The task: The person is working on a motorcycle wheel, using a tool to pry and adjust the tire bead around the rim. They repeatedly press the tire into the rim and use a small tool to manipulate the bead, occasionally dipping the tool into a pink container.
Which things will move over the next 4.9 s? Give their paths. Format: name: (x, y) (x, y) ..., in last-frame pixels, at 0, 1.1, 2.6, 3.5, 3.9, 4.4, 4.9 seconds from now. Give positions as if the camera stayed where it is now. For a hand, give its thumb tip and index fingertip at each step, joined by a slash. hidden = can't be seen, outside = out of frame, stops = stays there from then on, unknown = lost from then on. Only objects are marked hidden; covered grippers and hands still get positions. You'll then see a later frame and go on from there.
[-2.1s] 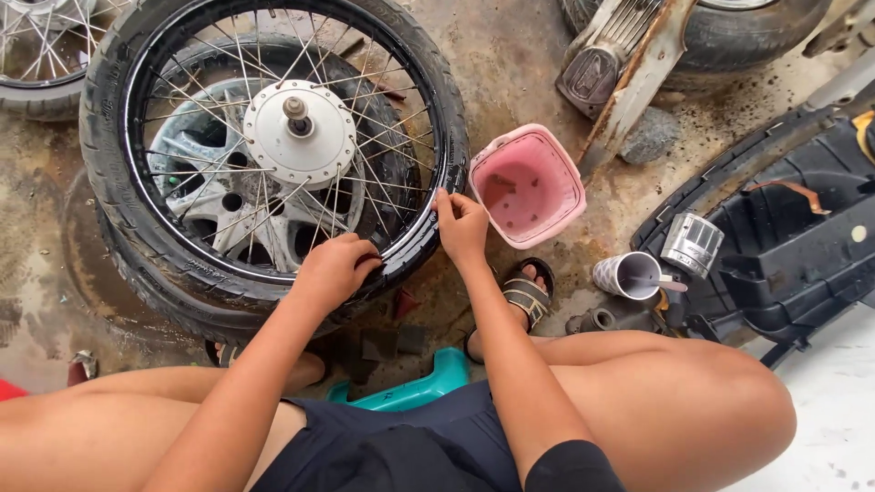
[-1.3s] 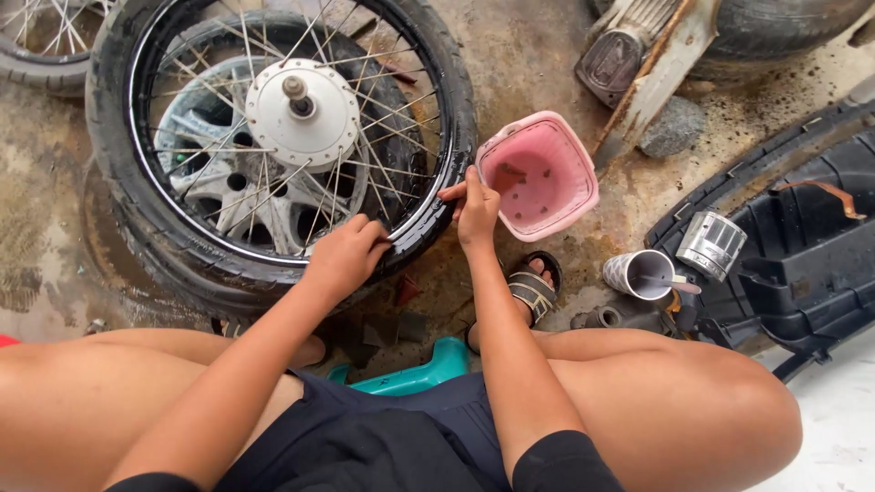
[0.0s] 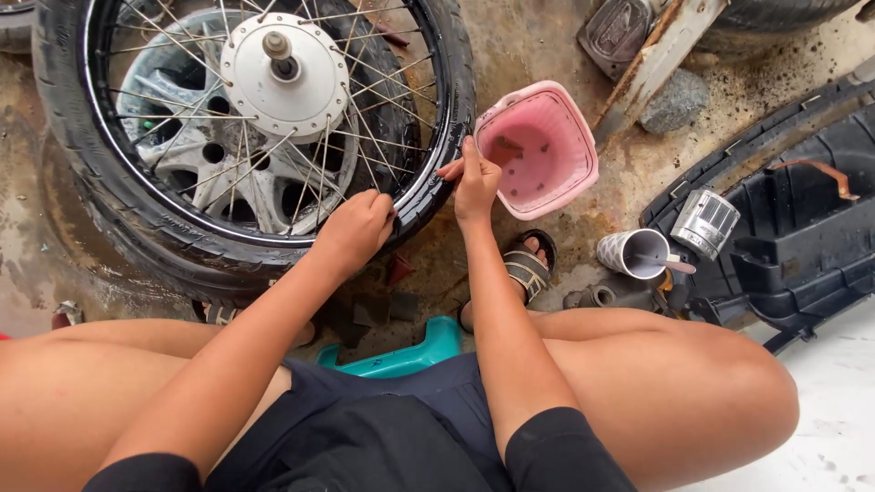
black spoked motorcycle wheel with tire and white hub: (262, 71) (257, 63) (258, 72) (251, 77) (238, 80) (248, 78) (245, 81)
small dark reddish-brown piece of sandpaper: hidden (415, 159) (414, 186) (377, 207) (358, 218) (387, 200) (360, 222)
left hand: (387, 216)/(384, 217) (421, 162)/(416, 158) (417, 198)/(410, 185) (393, 196)/(383, 187) (362, 224)/(362, 217) (393, 202)/(394, 189) (363, 228)/(366, 218)
right hand: (468, 138)/(447, 176) (495, 139)/(457, 172) (414, 214)/(424, 223) (435, 156)/(450, 182) (520, 146)/(519, 157) (420, 139)/(416, 181) (446, 124)/(431, 158)

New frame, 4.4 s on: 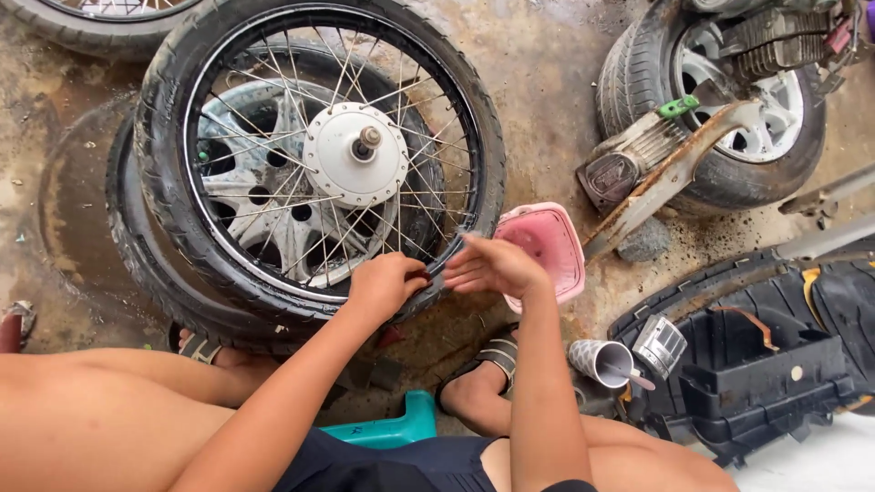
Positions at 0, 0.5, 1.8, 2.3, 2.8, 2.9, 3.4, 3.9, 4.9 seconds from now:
small dark reddish-brown piece of sandpaper: (418, 275) (391, 290) (385, 291) (424, 274) (387, 293) (400, 292) hidden hidden hidden
left hand: (425, 278)/(425, 267) (393, 296)/(396, 287) (394, 296)/(393, 283) (428, 283)/(425, 276) (390, 298)/(393, 291) (400, 297)/(403, 288) (403, 298)/(404, 292) (420, 288)/(421, 284) (422, 291)/(423, 280)
right hand: (462, 233)/(447, 264) (480, 223)/(457, 246) (491, 222)/(463, 236) (492, 226)/(464, 237) (494, 225)/(462, 235) (494, 225)/(463, 236) (490, 230)/(463, 239) (493, 229)/(465, 238) (471, 237)/(467, 248)

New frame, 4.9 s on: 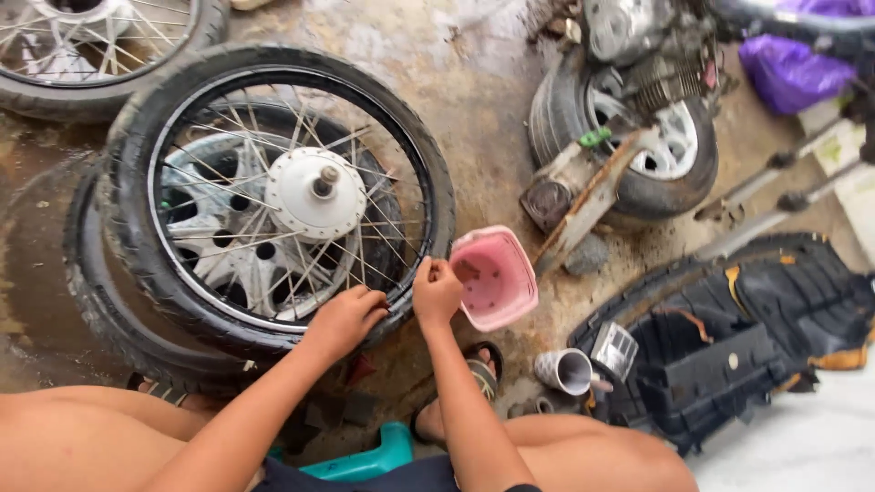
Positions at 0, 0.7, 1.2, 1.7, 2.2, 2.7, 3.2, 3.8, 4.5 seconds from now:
left hand: (386, 311)/(386, 302) (387, 295)/(386, 293) (399, 297)/(396, 296) (415, 275)/(411, 278) (413, 281)/(412, 274) (419, 274)/(419, 261) (419, 280)/(417, 270) (421, 269)/(418, 260) (405, 297)/(407, 290)
right hand: (427, 259)/(425, 270) (424, 261)/(432, 270) (436, 243)/(447, 253) (432, 269)/(431, 274) (433, 264)/(432, 271) (433, 265)/(433, 270) (484, 246)/(450, 253) (491, 278)/(481, 282) (428, 256)/(414, 275)

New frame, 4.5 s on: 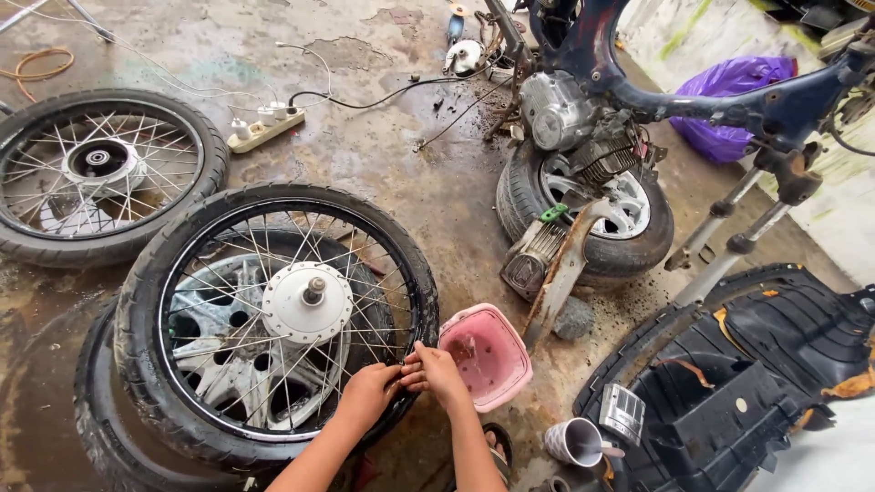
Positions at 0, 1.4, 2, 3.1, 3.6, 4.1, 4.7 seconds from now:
black spoked motorcycle wheel with tire and white hub: (287, 317) (292, 307) (291, 305) (292, 301) (307, 303) (294, 299) (300, 301)
small dark reddish-brown piece of sandpaper: (399, 374) hidden hidden (414, 343) (414, 351) (393, 376) (368, 407)
left hand: (400, 384)/(402, 378) (407, 375)/(399, 363) (405, 379)/(397, 364) (417, 343)/(413, 339) (422, 348)/(420, 346) (421, 342)/(416, 342) (371, 413)/(364, 408)
right hand: (415, 342)/(405, 362) (460, 341)/(430, 356) (459, 341)/(426, 355) stops

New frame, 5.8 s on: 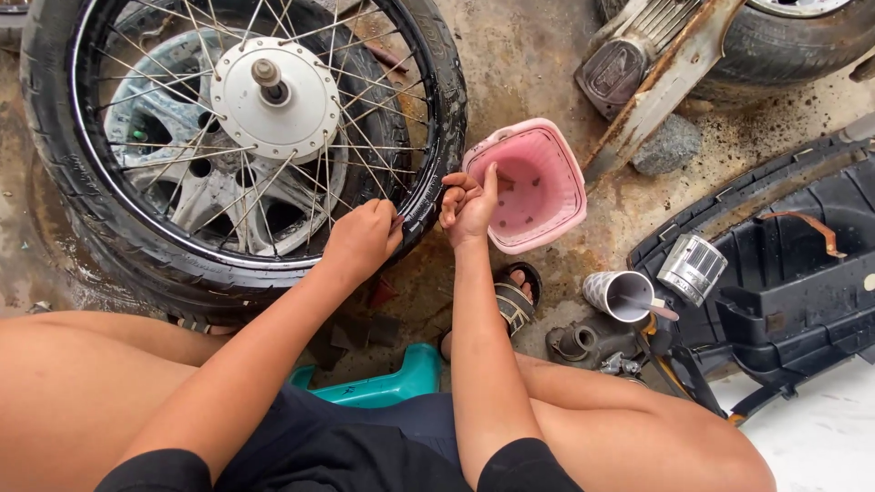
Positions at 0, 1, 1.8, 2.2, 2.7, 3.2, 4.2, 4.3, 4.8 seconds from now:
black spoked motorcycle wheel with tire and white hub: (252, 101) (258, 93) (243, 95) (240, 101) (234, 107) (214, 105) stops
small dark reddish-brown piece of sandpaper: (396, 221) (419, 192) (383, 211) (381, 190) (409, 194) hidden hidden hidden hidden
left hand: (401, 224)/(388, 222) (421, 192)/(413, 194) (393, 214)/(391, 207) (387, 204)/(385, 175) (359, 240)/(365, 204) (352, 264)/(344, 215) (333, 239)/(332, 195) stops
right hand: (497, 167)/(444, 177) (498, 168)/(445, 178) (525, 175)/(498, 175) (383, 194)/(391, 185) (418, 212)/(405, 196) (371, 268)/(358, 233) (347, 288)/(355, 238) (379, 236)/(390, 199) (363, 247)/(387, 202)

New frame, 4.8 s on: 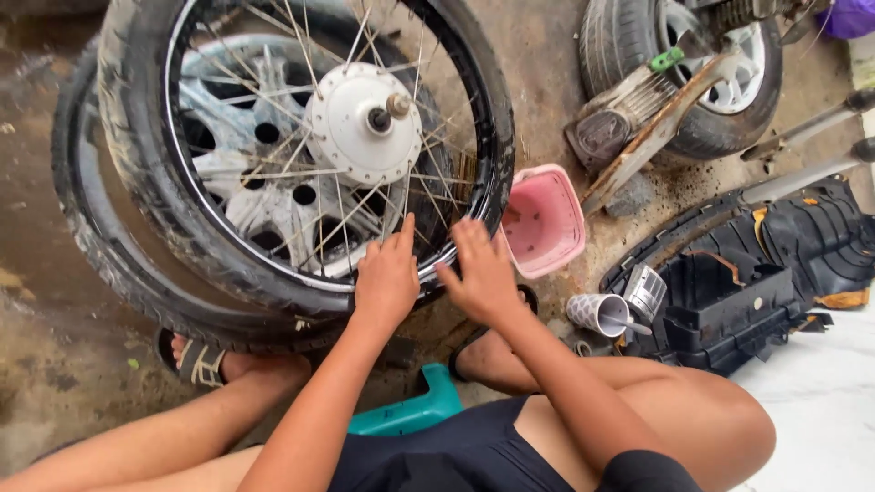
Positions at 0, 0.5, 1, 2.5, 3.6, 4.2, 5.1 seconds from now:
left hand: (410, 258)/(409, 217) (411, 258)/(407, 217) (431, 262)/(411, 217) (441, 263)/(419, 220) (419, 253)/(419, 219) (429, 229)/(422, 216) (435, 234)/(421, 216)
right hand: (433, 268)/(452, 227) (438, 235)/(468, 203) (446, 219)/(477, 192) (441, 253)/(466, 214) (432, 289)/(443, 245) (444, 278)/(450, 234) (441, 267)/(462, 228)

